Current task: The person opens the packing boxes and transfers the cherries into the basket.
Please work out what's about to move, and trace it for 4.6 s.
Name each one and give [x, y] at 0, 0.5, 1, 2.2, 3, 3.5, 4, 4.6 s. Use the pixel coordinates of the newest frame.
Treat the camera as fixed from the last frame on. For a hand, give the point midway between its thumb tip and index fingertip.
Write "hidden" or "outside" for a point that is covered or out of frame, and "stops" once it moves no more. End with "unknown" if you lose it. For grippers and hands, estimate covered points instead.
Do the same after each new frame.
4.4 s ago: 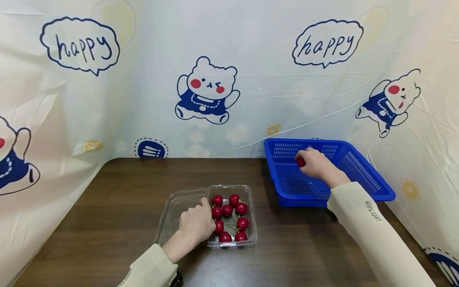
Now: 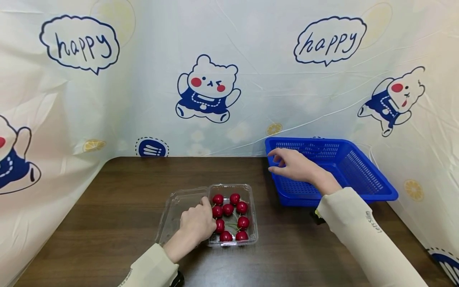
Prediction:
right hand: [262, 163] [245, 170] [235, 185] [230, 208] [229, 212] [228, 213] [226, 211] [227, 207]

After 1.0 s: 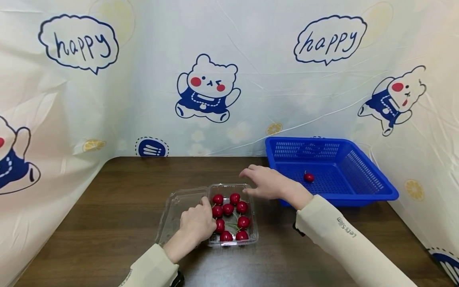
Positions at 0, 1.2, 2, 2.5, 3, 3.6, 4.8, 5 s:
red cherry: [242, 207] [242, 207] hidden hidden hidden [236, 204] [249, 181] [255, 176]
right hand: [235, 185] [230, 208] [229, 212] [228, 213] [226, 211] [227, 207] [237, 182] [243, 180]

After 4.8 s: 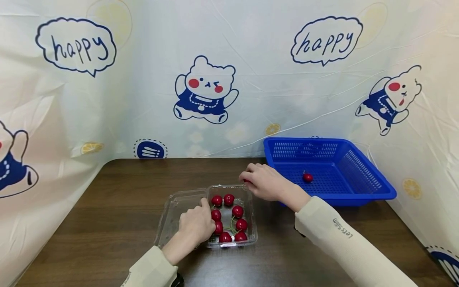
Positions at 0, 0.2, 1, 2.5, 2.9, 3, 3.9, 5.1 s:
red cherry: [247, 182] [253, 177] [275, 165] [308, 171] [312, 175] [312, 175] [311, 179] [319, 186]
right hand: [236, 183] [241, 180] [264, 169] [298, 174] [302, 178] [302, 179] [300, 181] [303, 175]

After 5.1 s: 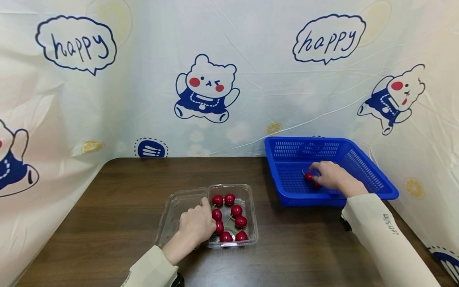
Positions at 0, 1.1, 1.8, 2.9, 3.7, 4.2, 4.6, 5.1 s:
right hand: [305, 175] [286, 166] [266, 165] [230, 189] [224, 207] [224, 216] stops

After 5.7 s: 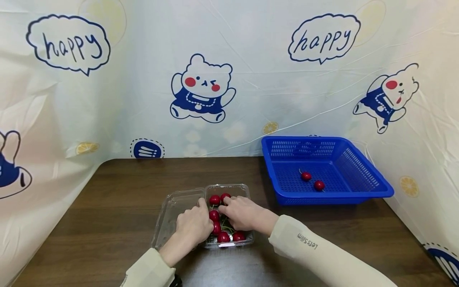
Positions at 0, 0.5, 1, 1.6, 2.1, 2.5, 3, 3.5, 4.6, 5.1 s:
red cherry: hidden hidden hidden [237, 189] [245, 178] [256, 170] [268, 162] [278, 157] [298, 160] [304, 164]
right hand: [219, 217] [219, 214] [221, 207] [228, 193] [234, 182] [244, 174] [256, 166] [266, 160] [287, 162] [293, 167]

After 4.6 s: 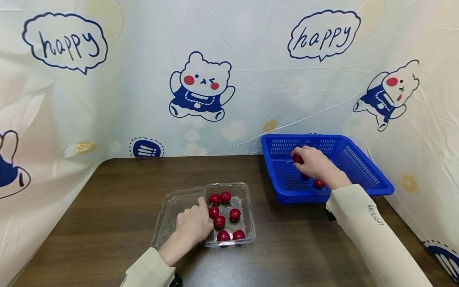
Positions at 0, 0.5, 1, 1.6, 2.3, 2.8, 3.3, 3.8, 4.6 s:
red cherry: [298, 159] [304, 162] [306, 167] [306, 174] [308, 179] stops
right hand: [287, 161] [293, 165] [296, 171] [297, 177] [298, 178] [299, 176] [300, 172] [294, 166] [277, 160]

